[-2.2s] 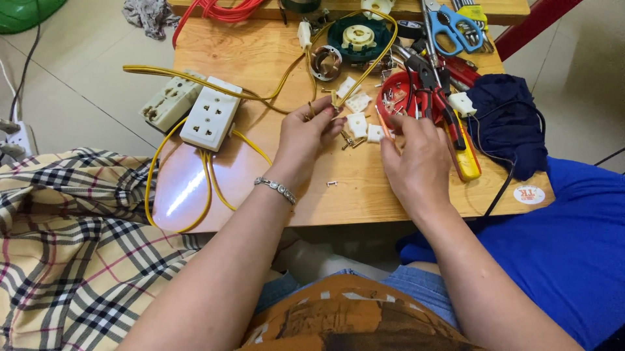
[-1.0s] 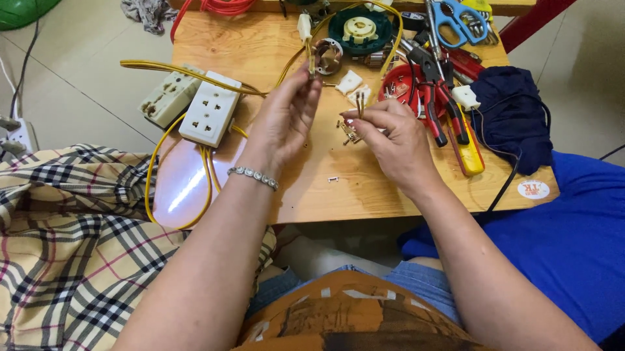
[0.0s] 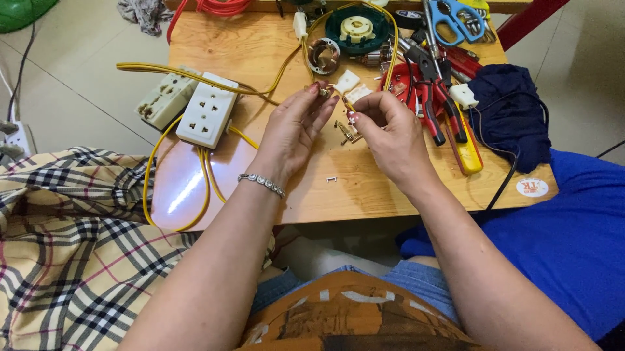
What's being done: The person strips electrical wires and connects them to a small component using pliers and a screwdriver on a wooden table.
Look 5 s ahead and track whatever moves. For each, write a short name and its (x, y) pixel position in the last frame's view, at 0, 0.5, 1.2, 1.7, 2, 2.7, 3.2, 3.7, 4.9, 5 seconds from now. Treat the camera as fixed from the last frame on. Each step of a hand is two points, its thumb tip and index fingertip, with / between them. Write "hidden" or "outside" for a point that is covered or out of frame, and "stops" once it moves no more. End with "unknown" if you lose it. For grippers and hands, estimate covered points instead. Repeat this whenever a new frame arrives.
small brass plug terminal: (324, 92) (330, 101) (332, 104) (329, 100) (331, 103) (335, 105) stops
left hand: (314, 85)/(320, 83) (325, 92)/(329, 86) (325, 93)/(328, 84) (321, 93)/(324, 84) (322, 95)/(327, 86) (327, 94)/(334, 88) (332, 98)/(336, 95) (331, 97)/(334, 92) (329, 92)/(331, 84) (330, 92)/(332, 85)

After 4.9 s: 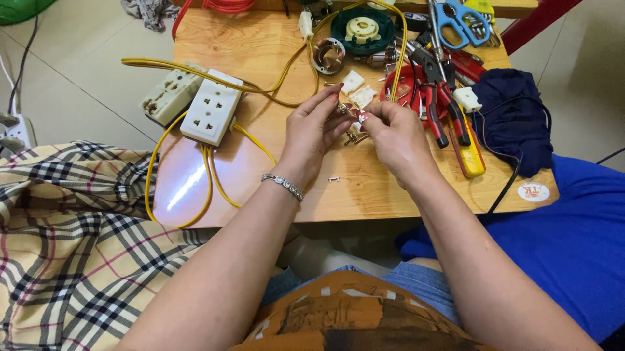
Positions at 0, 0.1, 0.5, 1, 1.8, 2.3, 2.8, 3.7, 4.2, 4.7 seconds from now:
left hand: (335, 94)/(337, 87) (336, 95)/(338, 87) (337, 95)/(339, 87) (337, 96)/(338, 86) (341, 98)/(336, 88) (341, 100)/(337, 88) (343, 100)/(338, 87) (347, 99)/(343, 87) (344, 100)/(341, 95) (338, 97)/(334, 93)

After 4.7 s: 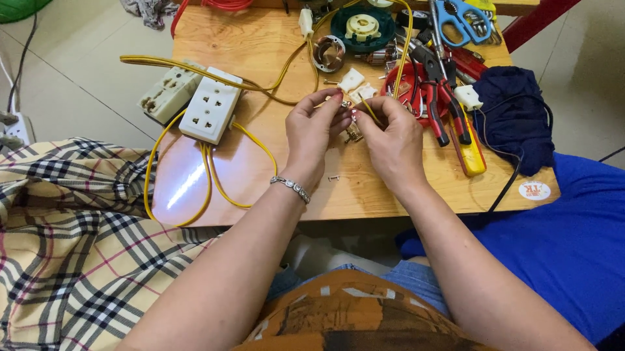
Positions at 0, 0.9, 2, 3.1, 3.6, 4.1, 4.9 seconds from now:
yellow electrical wire: (406, 49) (409, 51) (408, 49) (407, 51) (392, 52) (398, 51) (397, 51)
left hand: (339, 96)/(335, 92) (332, 108)/(331, 97) (349, 99)/(350, 104) (361, 96)/(355, 92) (325, 65)/(335, 62) (366, 91)/(354, 95) (346, 108)/(336, 118)
right hand: (358, 116)/(359, 109) (363, 118)/(363, 109) (358, 121)/(359, 112) (368, 106)/(366, 107) (383, 110)/(374, 104) (372, 108)/(373, 104) (355, 121)/(360, 122)

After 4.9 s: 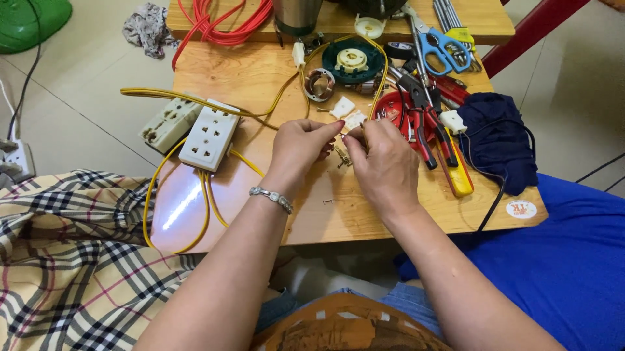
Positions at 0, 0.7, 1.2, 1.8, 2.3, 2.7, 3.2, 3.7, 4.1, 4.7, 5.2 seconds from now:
left hand: (339, 127)/(330, 136) (337, 105)/(339, 118) (336, 105)/(341, 114) (351, 121)/(344, 129) (346, 113)/(343, 117) (350, 109)/(353, 112) (352, 111)/(348, 111) (349, 107)/(348, 114) (353, 114)/(347, 128) (347, 113)/(349, 117) (340, 109)/(348, 118)
right hand: (347, 140)/(352, 140) (347, 133)/(353, 133) (357, 126)/(353, 130) (358, 135)/(360, 135) (362, 133)/(356, 135) (363, 121)/(355, 134) (355, 127)/(348, 144) (362, 125)/(354, 137) (361, 131)/(364, 140) (360, 122)/(361, 149) (354, 123)/(356, 150)

